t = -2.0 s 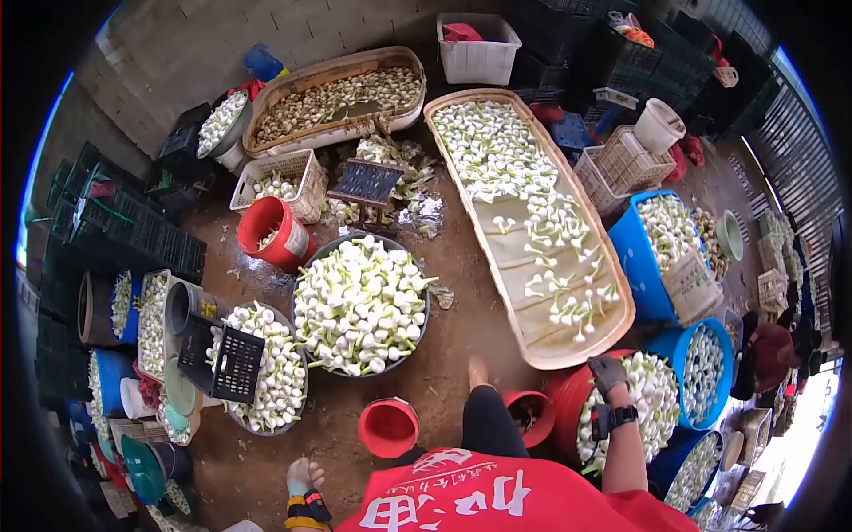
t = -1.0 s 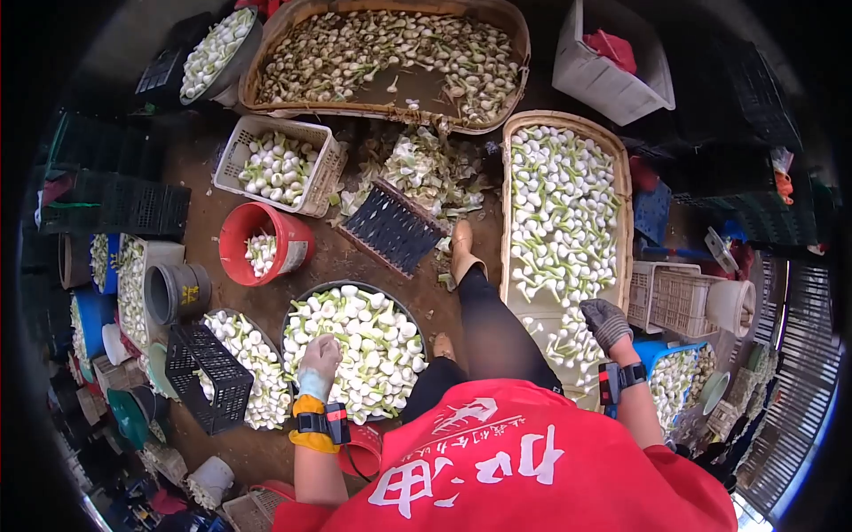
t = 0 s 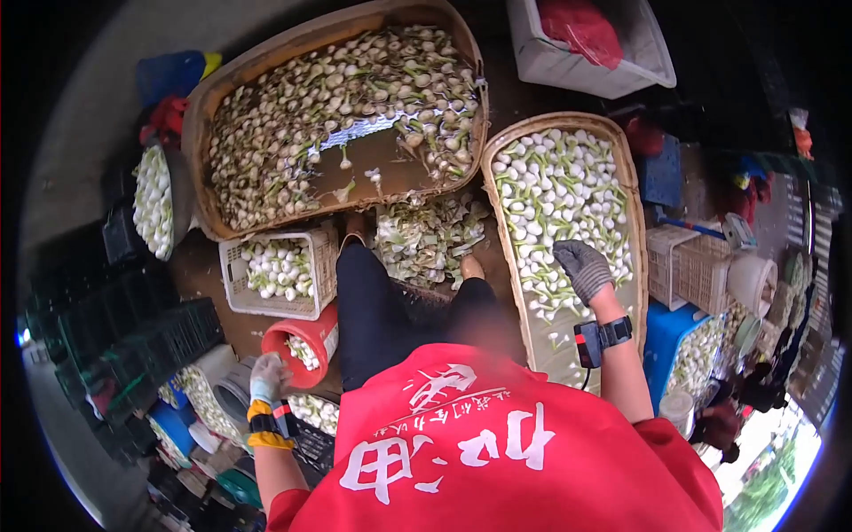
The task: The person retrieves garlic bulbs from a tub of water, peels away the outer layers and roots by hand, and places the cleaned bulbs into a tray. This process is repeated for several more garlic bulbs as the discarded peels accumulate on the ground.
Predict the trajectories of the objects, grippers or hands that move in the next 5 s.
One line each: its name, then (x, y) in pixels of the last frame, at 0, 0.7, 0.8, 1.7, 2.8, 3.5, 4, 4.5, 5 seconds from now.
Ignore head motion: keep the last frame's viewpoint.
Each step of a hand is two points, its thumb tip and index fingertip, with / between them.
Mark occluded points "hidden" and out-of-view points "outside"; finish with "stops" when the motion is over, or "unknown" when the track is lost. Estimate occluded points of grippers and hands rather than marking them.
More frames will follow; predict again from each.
garlic bulb with green stem: hidden hidden hidden hidden hidden (389, 212) (361, 237) (361, 247) (359, 266)
left hand: (277, 355)/(279, 354) (329, 159)/(320, 156) (284, 151)/(268, 150) (390, 89)/(384, 77) (430, 130)/(437, 128) (382, 215)/(384, 191) (347, 229)/(365, 232) (350, 245)/(367, 243) (355, 256)/(370, 257)
right hand: (556, 253)/(556, 250) (418, 221)/(419, 218) (453, 197)/(455, 191) (474, 170)/(482, 163) (462, 169)/(469, 162) (382, 221)/(390, 202) (371, 246)/(371, 235) (367, 248)/(372, 245) (365, 252)/(368, 245)

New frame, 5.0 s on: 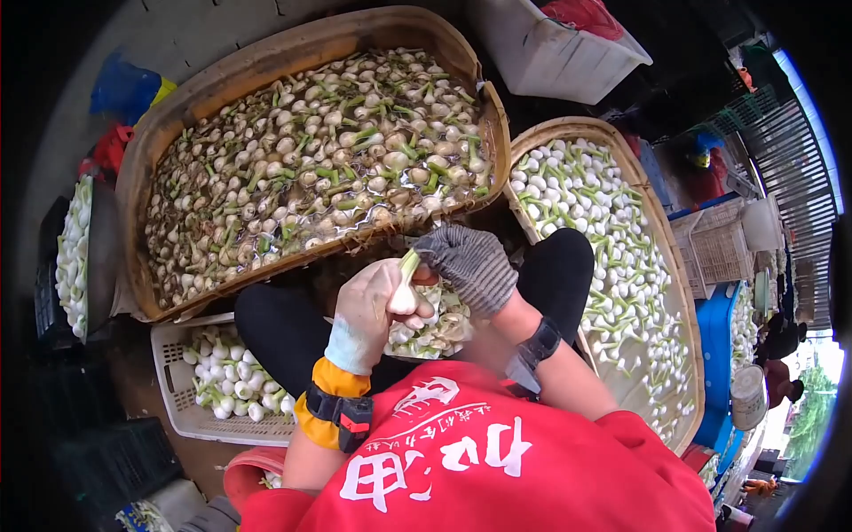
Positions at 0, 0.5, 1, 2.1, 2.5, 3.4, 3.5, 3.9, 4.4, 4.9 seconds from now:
garlic bulb with green stem: (403, 294) (419, 304) hidden hidden hidden hidden hidden hidden hidden hidden
garlic bulb with green stem: hidden hidden hidden (406, 228) (415, 237) (446, 287) (439, 292) (459, 301) (466, 252) (418, 233)
left hand: (397, 267)/(422, 274) (369, 277)/(386, 268) (408, 238)/(408, 232) (389, 205)/(392, 214) (385, 222)/(393, 208) (426, 259)/(431, 250) (418, 257)/(426, 242) (420, 261)/(429, 257) (438, 248)/(431, 232) (393, 225)/(420, 223)
right hand: (418, 256)/(414, 250) (447, 301)/(453, 273) (540, 213)/(550, 199) (427, 225)/(426, 213) (436, 239)/(435, 240) (420, 235)/(453, 239) (419, 249)/(450, 245) (433, 273)/(436, 257) (477, 231)/(458, 215) (434, 247)/(434, 232)

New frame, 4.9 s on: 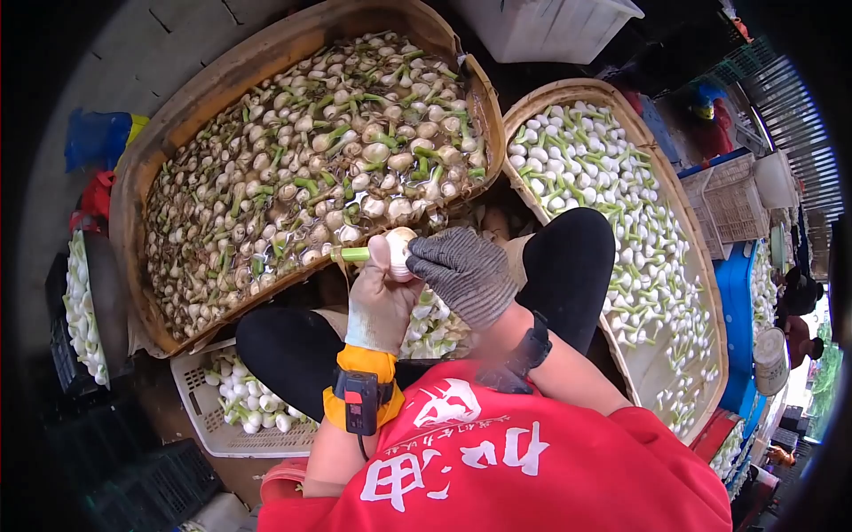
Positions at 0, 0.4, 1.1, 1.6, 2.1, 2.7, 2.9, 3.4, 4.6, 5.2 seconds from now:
garlic bulb with green stem: (398, 253) (396, 281) (378, 280) (491, 241) (189, 352) hidden hidden hidden hidden hidden
garlic bulb with green stem: hidden hidden hidden hidden hidden (375, 129) (387, 145) (395, 206) (431, 311) (459, 262)
left hand: (371, 247)/(401, 238) (361, 274)/(392, 246) (395, 262)/(387, 255) (387, 246)/(416, 254) (194, 346)/(193, 351) (389, 127)/(386, 141) (380, 128)/(388, 143) (375, 190)/(383, 187) (418, 299)/(421, 288) (381, 262)/(388, 254)
right hand: (416, 268)/(415, 251) (450, 188)/(458, 186) (435, 272)/(451, 234) (472, 266)/(496, 237) (413, 277)/(413, 248) (431, 249)/(433, 242) (424, 248)/(423, 242) (420, 212)/(422, 202) (406, 266)/(422, 259) (479, 248)/(484, 240)

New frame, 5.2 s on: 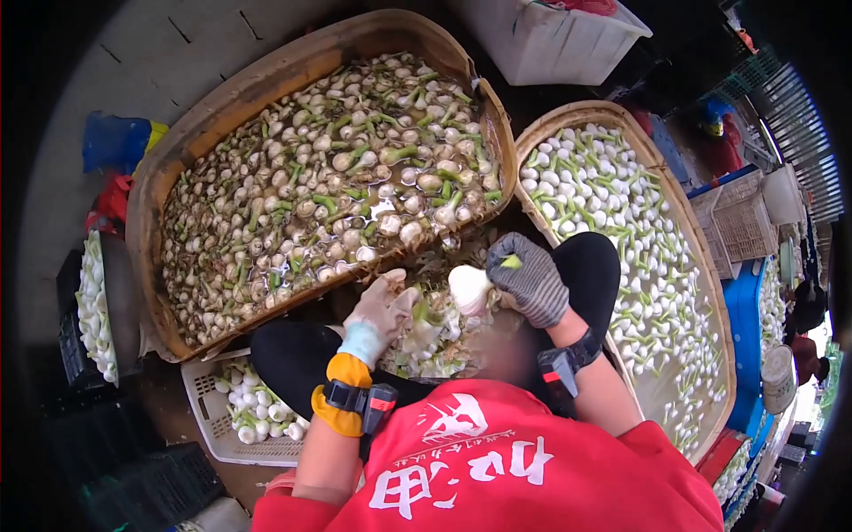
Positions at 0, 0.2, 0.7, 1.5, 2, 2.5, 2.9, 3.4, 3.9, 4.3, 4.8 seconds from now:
garlic bulb with green stem: (470, 286) (401, 293) hidden hidden hidden hidden hidden hidden hidden hidden hidden
garlic bulb with green stem: hidden hidden hidden (371, 251) (400, 302) (402, 329) (427, 336) (438, 327) hidden hidden hidden
left hand: (395, 283)/(402, 275) (396, 265)/(408, 254) (322, 242)/(321, 242) (338, 237)/(367, 246) (376, 269)/(410, 289) (377, 306)/(417, 310) (414, 314)/(439, 325) (383, 289)/(402, 291) (381, 250)/(380, 244) (397, 233)/(385, 223) (368, 219)/(398, 234)
right hand: (489, 273)/(494, 265) (411, 290)/(422, 271) (425, 301)/(433, 293) (409, 258)/(402, 243) (420, 301)/(427, 295) (437, 257)/(456, 255) (425, 305)/(422, 286) (447, 311)/(447, 300) (502, 224)/(517, 212) (439, 280)/(443, 269) (410, 255)/(408, 245)

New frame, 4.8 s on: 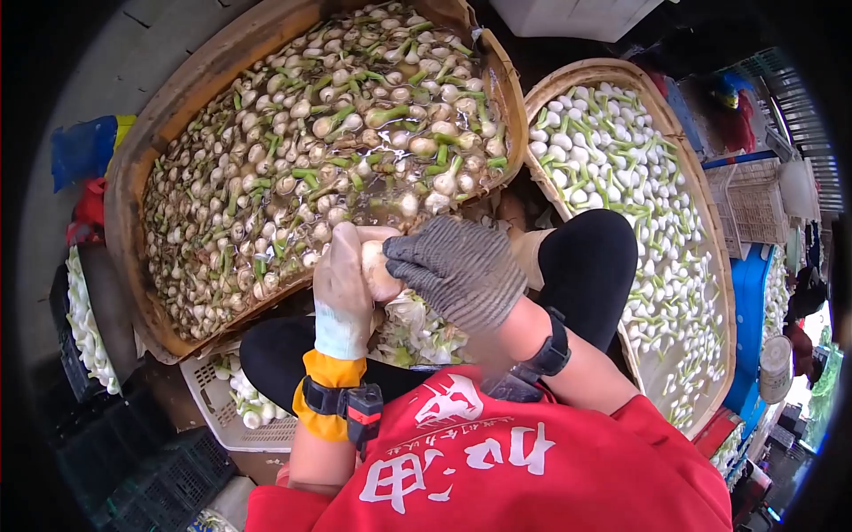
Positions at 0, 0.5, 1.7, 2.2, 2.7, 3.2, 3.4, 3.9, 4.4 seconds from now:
garlic bulb with green stem: (381, 270) (389, 308) (468, 320) (233, 297) hidden hidden hidden hidden hidden
garlic bulb with green stem: hidden hidden hidden hidden hidden (395, 215) (400, 265) (396, 290) (396, 347)
left hand: (347, 229)/(387, 237) (347, 283)/(401, 267) (332, 324)/(363, 316) (239, 286)/(239, 277) (404, 188)/(399, 188) (375, 169)/(414, 203) (373, 226)/(399, 244) (358, 270)/(407, 253) (387, 332)/(420, 316)
right hand: (404, 267)/(401, 252) (412, 324)/(421, 318) (496, 313)/(499, 297) (423, 310)/(432, 280) (427, 292)/(435, 278) (441, 238)/(438, 233) (414, 267)/(413, 247) (413, 317)/(419, 310) (441, 289)/(435, 267)

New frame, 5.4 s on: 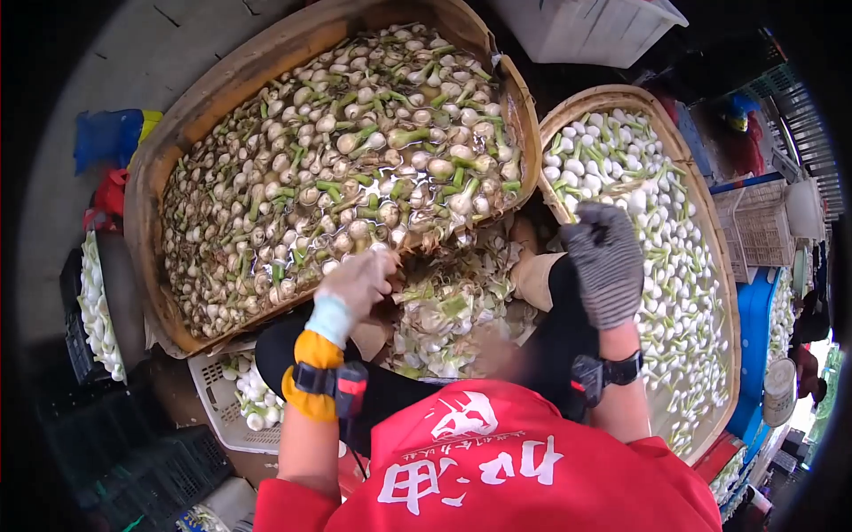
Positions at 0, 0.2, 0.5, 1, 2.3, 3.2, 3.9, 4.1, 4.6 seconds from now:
garlic bulb with green stem: hidden hidden hidden (400, 277) (450, 360) (496, 314) hidden hidden hidden
left hand: (379, 266)/(390, 264) (380, 206)/(379, 209) (408, 215)/(383, 210) (398, 250)/(395, 250) (435, 336)/(449, 320) (370, 309)/(391, 304) (377, 227)/(368, 241) (386, 239)/(379, 235) (362, 248)/(390, 246)
right hand: (562, 230)/(579, 214) (470, 287)/(475, 274) (454, 316)/(474, 319) (427, 276)/(421, 259) (438, 335)/(469, 313) (517, 292)/(517, 269) (443, 324)/(461, 328) (448, 316)/(453, 314) (421, 278)/(417, 260)

